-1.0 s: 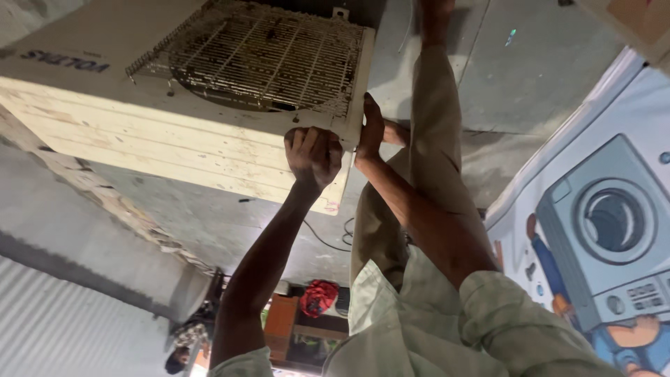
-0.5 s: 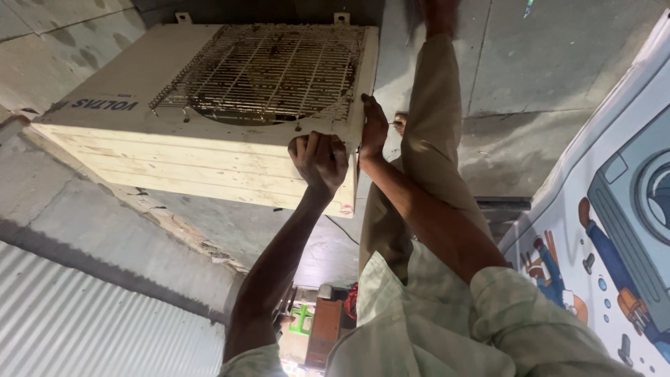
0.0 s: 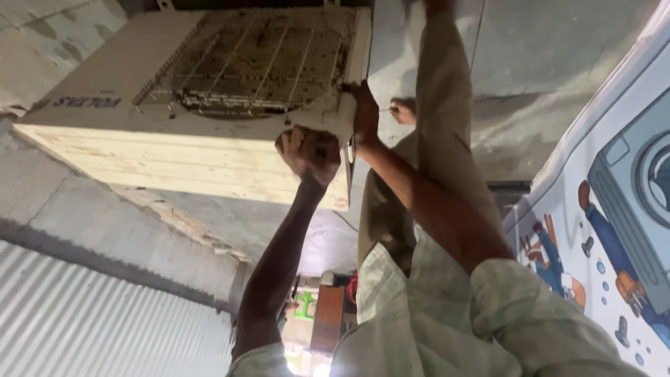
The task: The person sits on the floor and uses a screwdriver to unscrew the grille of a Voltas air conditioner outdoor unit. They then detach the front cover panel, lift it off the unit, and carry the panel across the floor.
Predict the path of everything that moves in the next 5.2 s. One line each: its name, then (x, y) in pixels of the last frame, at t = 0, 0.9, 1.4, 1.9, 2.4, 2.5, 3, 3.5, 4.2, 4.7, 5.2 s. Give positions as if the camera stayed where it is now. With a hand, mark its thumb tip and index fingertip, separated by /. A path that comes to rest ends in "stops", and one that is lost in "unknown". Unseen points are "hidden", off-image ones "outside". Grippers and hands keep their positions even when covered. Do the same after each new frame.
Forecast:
cream ribbed air conditioner cover panel: (188, 163) (193, 164) (173, 167) (178, 163) (197, 160) (200, 163) (208, 160) (223, 147) (226, 137) (232, 121) (239, 116)
left hand: (325, 138)/(325, 138) (336, 133)/(332, 136) (354, 142)/(341, 127) (360, 145)/(348, 132) (364, 148)/(350, 128) (364, 142)/(350, 128) (373, 144)/(356, 122) (361, 131)/(343, 100) (364, 137)/(333, 101) (357, 135)/(298, 120) (316, 167)/(321, 172)
right hand: (341, 92)/(341, 87) (352, 89)/(341, 90) (361, 77)/(344, 83) (362, 80)/(351, 87) (355, 84)/(350, 90) (354, 86)/(351, 87) (344, 84)/(344, 81) (321, 99)/(324, 97) (314, 88)/(316, 88) (301, 68)/(312, 69) (306, 70)/(323, 60)

